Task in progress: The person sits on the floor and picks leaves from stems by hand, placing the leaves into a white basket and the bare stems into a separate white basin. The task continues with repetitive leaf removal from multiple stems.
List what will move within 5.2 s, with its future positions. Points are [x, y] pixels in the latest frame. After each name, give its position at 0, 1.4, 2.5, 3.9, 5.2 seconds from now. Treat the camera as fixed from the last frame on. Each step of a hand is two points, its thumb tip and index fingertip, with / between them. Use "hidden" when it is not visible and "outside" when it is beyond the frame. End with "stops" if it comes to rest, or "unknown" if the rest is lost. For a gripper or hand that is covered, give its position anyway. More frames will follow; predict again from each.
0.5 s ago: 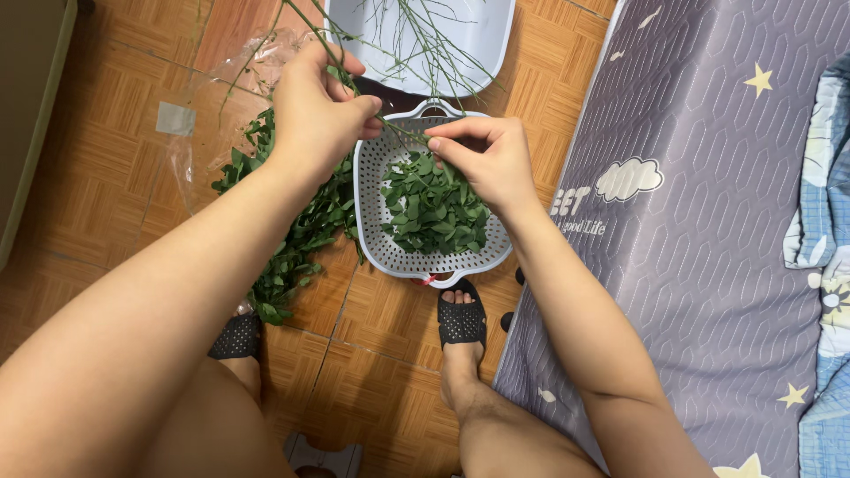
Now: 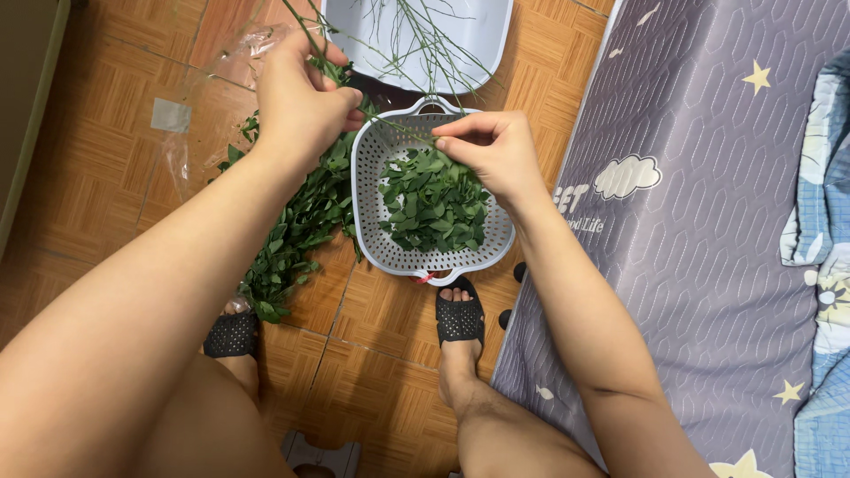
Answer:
long thin green stem: [325, 64] [229, 44] [447, 7] hidden hidden
left hand: [351, 96]/[337, 64] [272, 62]/[247, 33] [480, 43]/[464, 21] [272, 246]/[258, 233] [295, 220]/[286, 195]
right hand: [442, 145]/[439, 134] [461, 154]/[458, 148] [494, 130]/[492, 123] [303, 243]/[293, 208] [312, 128]/[327, 102]

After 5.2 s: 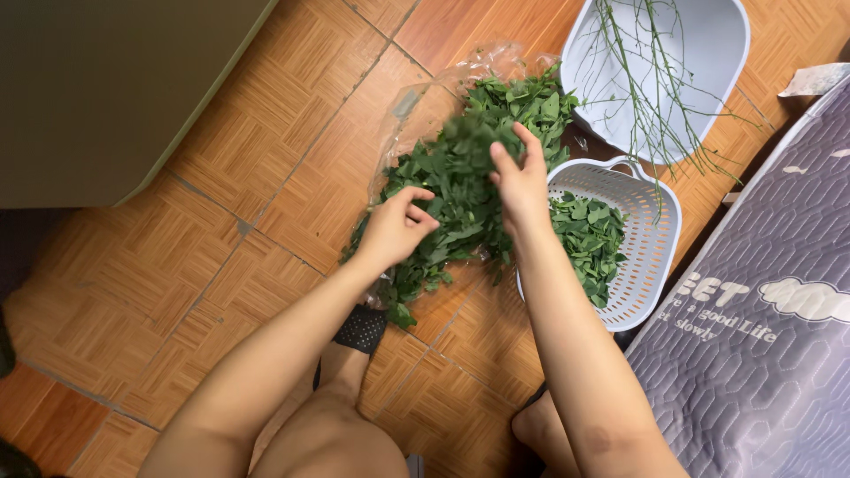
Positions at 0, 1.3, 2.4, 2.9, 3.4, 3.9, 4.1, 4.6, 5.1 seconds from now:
small leafy sprig: [478, 139] [449, 199] [491, 221] [511, 238] [508, 178] [573, 126] hidden hidden hidden
plucked green leaves: hidden hidden hidden [551, 220] [617, 246] hidden hidden hidden hidden
left hand: [438, 228]/[432, 198] [437, 209]/[440, 205] [486, 225]/[480, 221] [499, 238]/[495, 234] [511, 201]/[503, 199] [567, 126]/[558, 125] [569, 134]/[562, 106] [416, 189]/[413, 177] [412, 203]/[407, 197]
right hand: [498, 147]/[517, 126] [476, 216]/[476, 199] [509, 220]/[506, 202] [521, 239]/[522, 230] [595, 249]/[601, 240] [580, 262]/[591, 247] [575, 263]/[584, 248] [560, 252]/[570, 225] [505, 228]/[511, 211]

